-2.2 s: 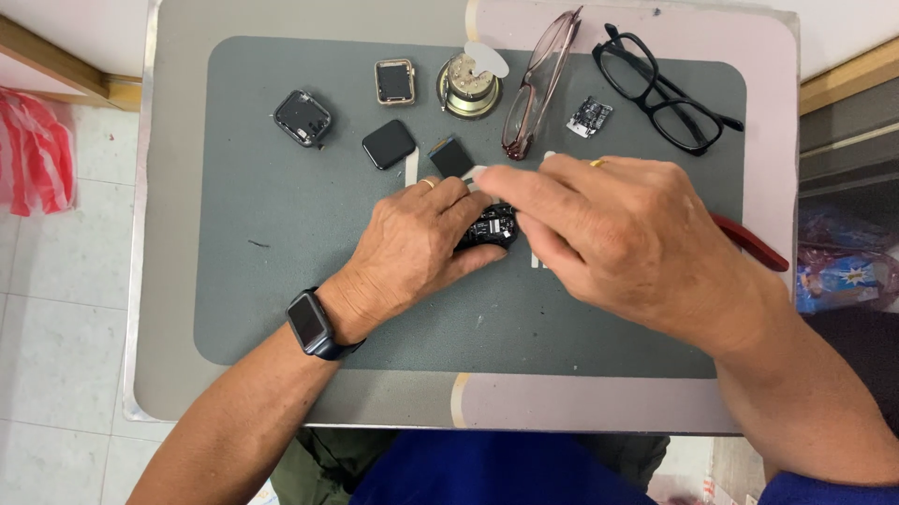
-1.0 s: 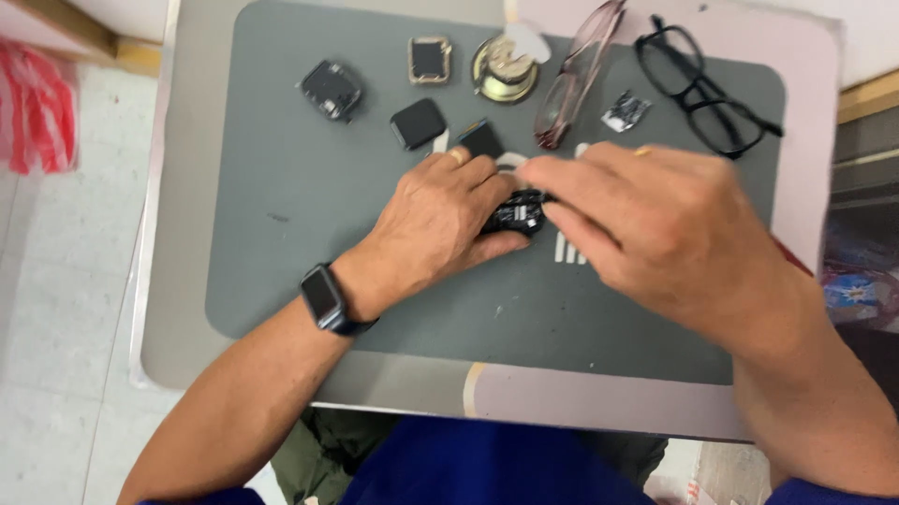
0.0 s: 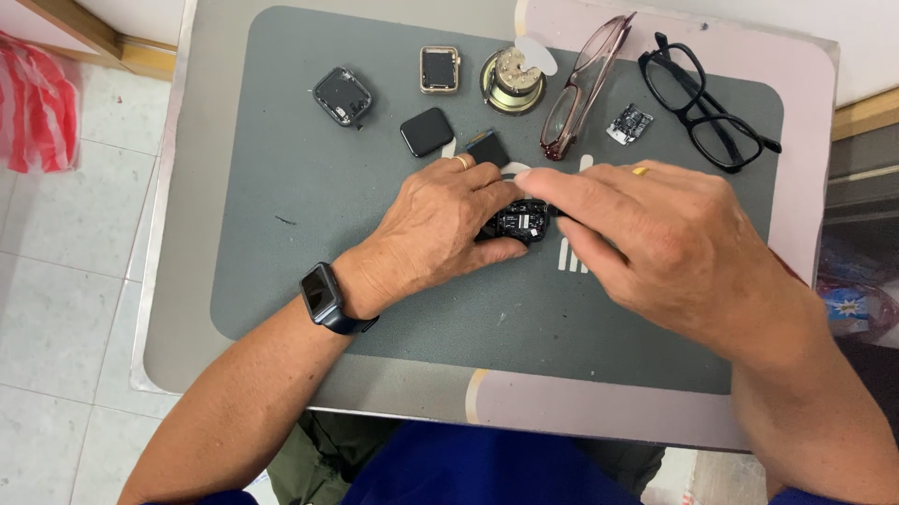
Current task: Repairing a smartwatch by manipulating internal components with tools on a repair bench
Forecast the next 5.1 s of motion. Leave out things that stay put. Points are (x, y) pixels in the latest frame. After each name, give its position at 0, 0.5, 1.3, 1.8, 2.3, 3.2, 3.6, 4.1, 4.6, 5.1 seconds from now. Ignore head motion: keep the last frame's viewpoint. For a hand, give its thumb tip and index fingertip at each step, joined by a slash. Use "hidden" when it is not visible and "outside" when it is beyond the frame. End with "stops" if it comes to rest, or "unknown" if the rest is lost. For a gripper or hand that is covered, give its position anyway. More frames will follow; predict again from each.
small black precision screwdriver: (558, 210) (585, 212) (571, 210) (587, 214) (565, 214) (574, 210) (560, 218) (565, 214) (552, 215) (554, 213)
right hand: (569, 202)/(531, 179) (554, 192)/(552, 177) (586, 201)/(539, 161) (571, 202)/(548, 175) (567, 215)/(537, 167) (583, 205)/(539, 158) (573, 213)/(529, 175) (536, 219)/(536, 171) (571, 211)/(523, 176) (567, 216)/(519, 182)

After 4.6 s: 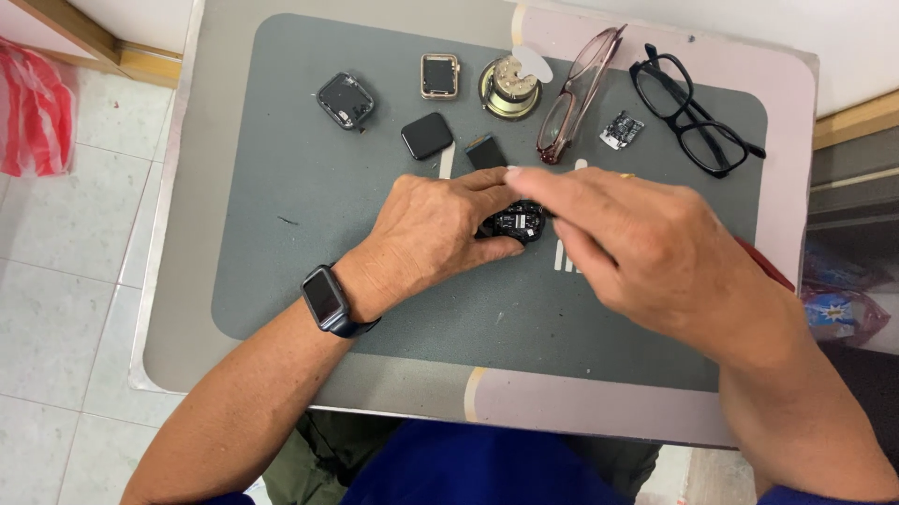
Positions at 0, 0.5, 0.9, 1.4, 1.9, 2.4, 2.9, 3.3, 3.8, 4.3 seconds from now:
small black precision screwdriver: (549, 213) (550, 212) (551, 211) (592, 209) (565, 210) (570, 210) (559, 211) (544, 215) (563, 212) (560, 213)
left hand: (514, 243)/(523, 185) (513, 244)/(518, 189) (512, 243)/(522, 185) (515, 243)/(514, 194) (514, 243)/(517, 190) (514, 241)/(517, 189) (513, 242)/(516, 191) (511, 242)/(518, 187) (501, 241)/(518, 191) (494, 243)/(517, 184)
right hand: (566, 210)/(521, 175) (563, 216)/(518, 182) (561, 213)/(526, 175) (550, 201)/(554, 170) (575, 211)/(529, 161) (533, 193)/(539, 170) (581, 208)/(525, 165) (555, 204)/(518, 177) (541, 208)/(540, 176) (567, 207)/(514, 186)

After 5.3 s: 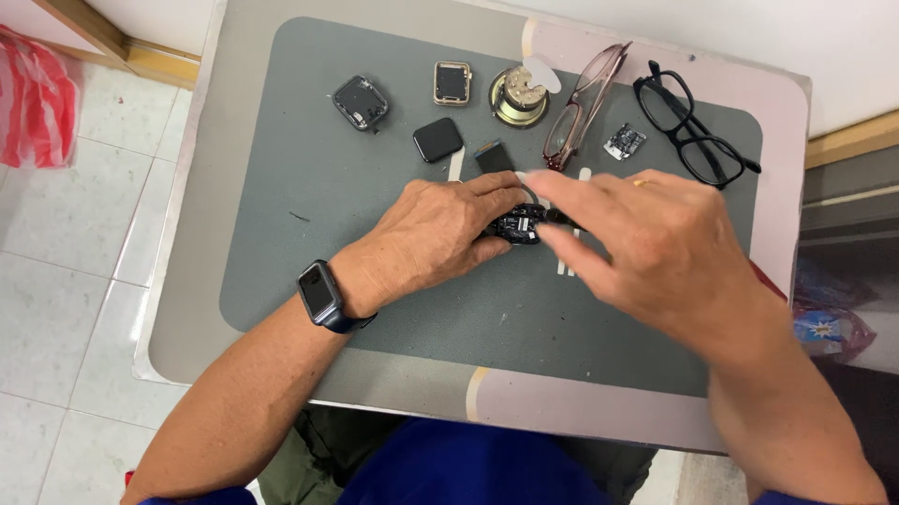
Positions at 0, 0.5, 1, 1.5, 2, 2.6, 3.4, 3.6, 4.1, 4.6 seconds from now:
right hand: (546, 213)/(538, 180) (562, 212)/(526, 188) (538, 207)/(537, 201) (572, 218)/(526, 185) (559, 215)/(525, 194) (567, 218)/(535, 187) (581, 219)/(530, 179) (548, 198)/(549, 190) (549, 205)/(541, 161) (536, 214)/(543, 170)

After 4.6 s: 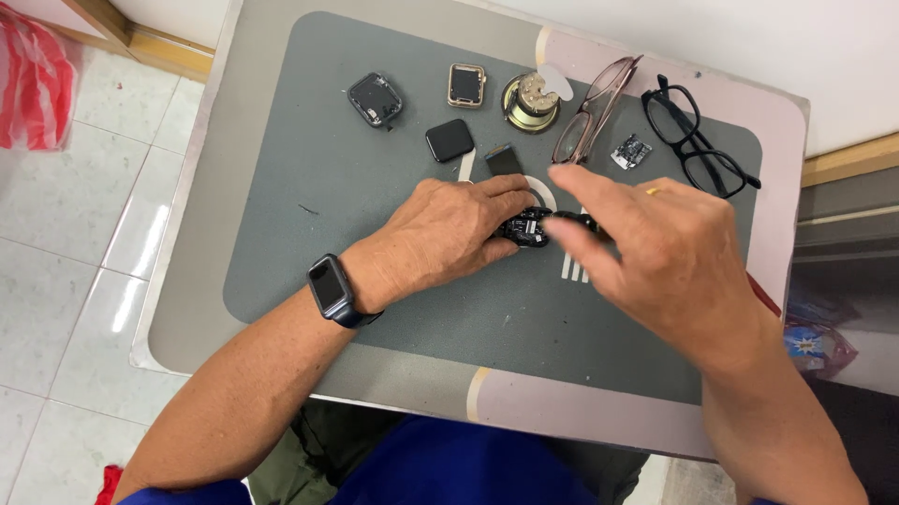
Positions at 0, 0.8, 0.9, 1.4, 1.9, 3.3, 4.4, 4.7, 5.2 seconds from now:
small black precision screwdriver: (576, 219) (578, 220) (584, 217) (600, 214) (595, 218) (584, 221) (585, 218) (586, 221) (603, 216)
right hand: (550, 218)/(560, 175) (593, 227)/(551, 173) (565, 212)/(556, 174) (574, 201)/(571, 165) (568, 246)/(586, 133) (574, 227)/(554, 164) (553, 226)/(558, 170) (557, 230)/(558, 172) (585, 200)/(573, 157)

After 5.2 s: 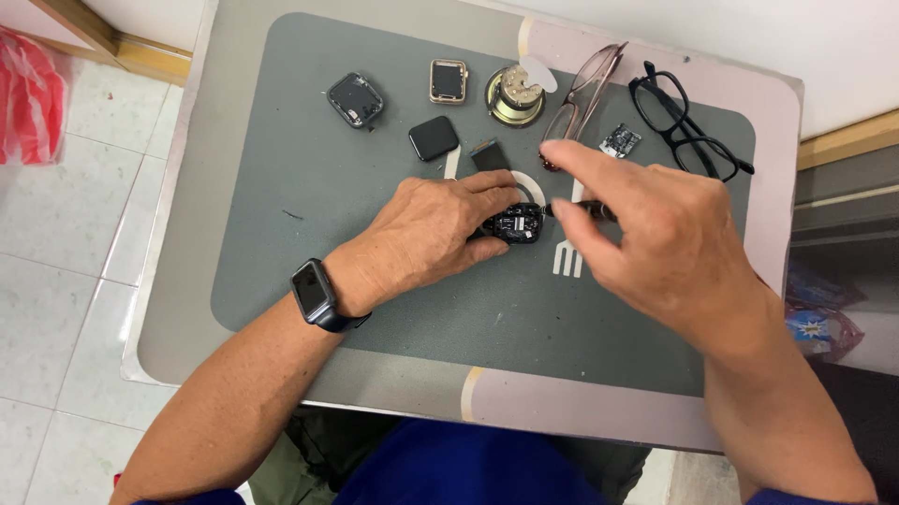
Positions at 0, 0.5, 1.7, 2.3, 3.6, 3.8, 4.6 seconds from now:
small black precision screwdriver: (587, 209) (570, 213) (570, 212) (581, 214) (567, 213) (566, 212) (545, 221)
right hand: (569, 194)/(553, 151) (559, 215)/(540, 156) (550, 211)/(543, 163) (566, 202)/(564, 203) (552, 207)/(535, 174) (567, 205)/(536, 162) (560, 220)/(518, 180)

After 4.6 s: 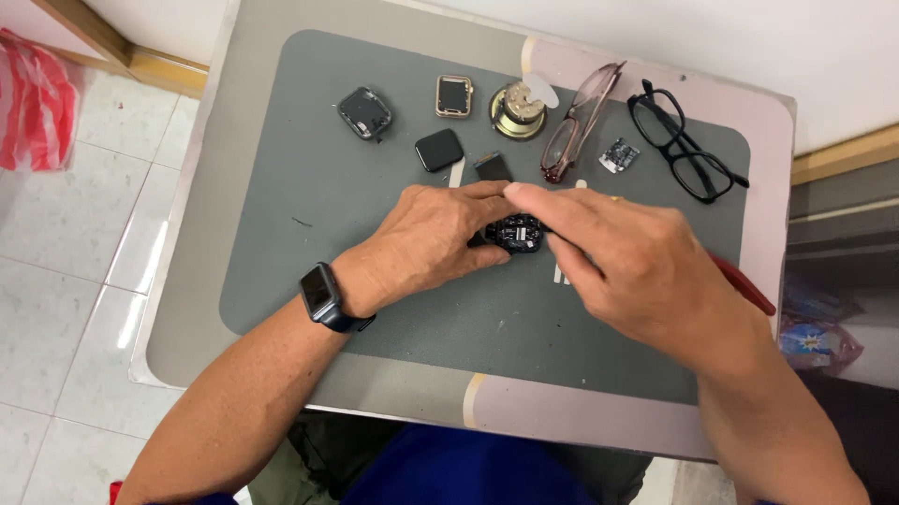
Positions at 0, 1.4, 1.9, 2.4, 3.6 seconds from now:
right hand: (559, 228)/(519, 190) (562, 221)/(533, 187) (584, 241)/(527, 211) (547, 220)/(549, 204) (554, 223)/(552, 207)

